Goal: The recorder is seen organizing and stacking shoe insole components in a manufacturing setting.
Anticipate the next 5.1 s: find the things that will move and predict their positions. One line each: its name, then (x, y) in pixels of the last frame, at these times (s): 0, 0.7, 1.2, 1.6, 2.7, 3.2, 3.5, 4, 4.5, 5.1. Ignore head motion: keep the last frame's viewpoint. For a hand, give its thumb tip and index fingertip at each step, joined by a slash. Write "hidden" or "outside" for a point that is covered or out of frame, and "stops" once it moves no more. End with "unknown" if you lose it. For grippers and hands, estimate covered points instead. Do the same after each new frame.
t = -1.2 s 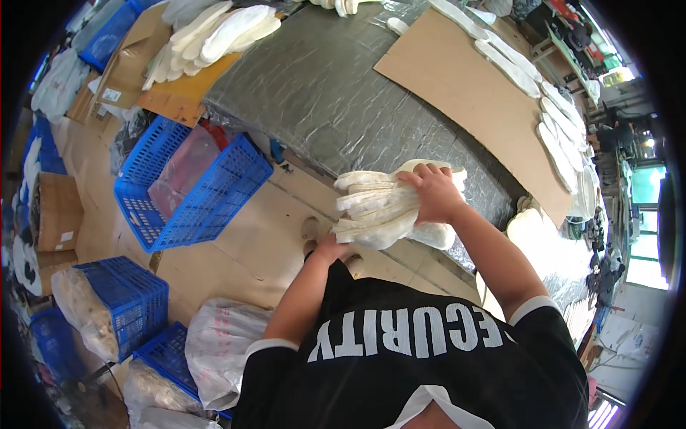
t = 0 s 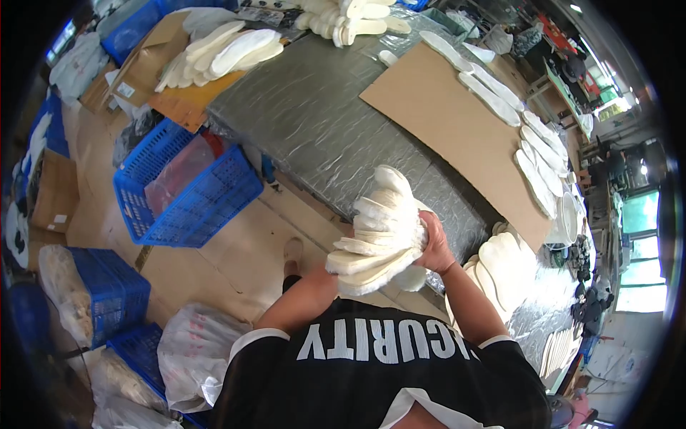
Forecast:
tied bundle of cream insoles: (384, 234) (383, 205) (374, 201) (379, 188) (336, 91) (305, 47) (298, 98) (319, 4) outside outside
left hand: (378, 225)/(392, 211) (368, 172)/(345, 142) (344, 182)/(335, 167) (359, 196)/(362, 190) (310, 96)/(309, 89) (258, 47)/(284, 65) (269, 80)/(281, 95) (294, 22)/(301, 15) outside outside
right hand: (402, 258)/(416, 213) (399, 200)/(413, 181) (406, 202)/(397, 200) (399, 200)/(396, 213) (365, 107)/(356, 104) (348, 61)/(339, 74) (317, 109)/(327, 119) (325, 38)/(357, 19) outside outside

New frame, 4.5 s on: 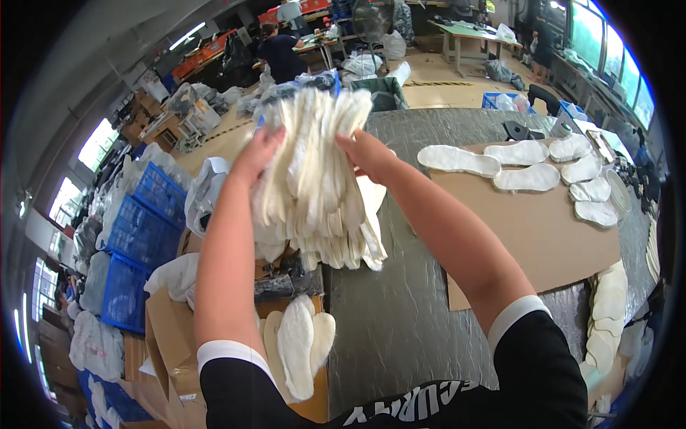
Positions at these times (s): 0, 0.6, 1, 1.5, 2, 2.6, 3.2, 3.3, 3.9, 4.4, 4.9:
tied bundle of cream insoles: (311, 166) (322, 172) (242, 191) (263, 242) (258, 252) stops
white fleece-lined insole: (296, 346) (296, 346) (296, 346) (296, 346) (296, 346) (317, 345) (389, 369) (389, 367) (393, 383) (397, 378) (388, 387)
cream fleece-lined insole: (319, 343) (319, 343) (319, 343) (319, 343) (319, 343) (319, 343) (319, 343) (319, 343) (312, 354) (360, 376) (371, 391)
cream insole with smooth backing: hidden hidden hidden hidden hidden hidden (277, 375) (277, 375) (277, 375) (277, 375) (295, 368)
left hand: (282, 127)/(276, 128) (303, 153)/(305, 155) (212, 204)/(215, 188) (245, 246)/(247, 241) (238, 312)/(236, 304) (310, 362)/(283, 340) (384, 375)/(381, 355) (392, 374)/(383, 349) (330, 366)/(303, 346) (355, 391)/(362, 373) (291, 381)/(277, 356)
right hand: (331, 135)/(341, 141) (337, 145)/(340, 150) (250, 192)/(269, 160) (271, 264)/(277, 240) (404, 353)/(400, 348) (334, 353)/(336, 342) (403, 360)/(384, 363) (396, 371)/(385, 365) (396, 388)/(394, 385) (393, 398)/(382, 393) (388, 390)/(383, 387)

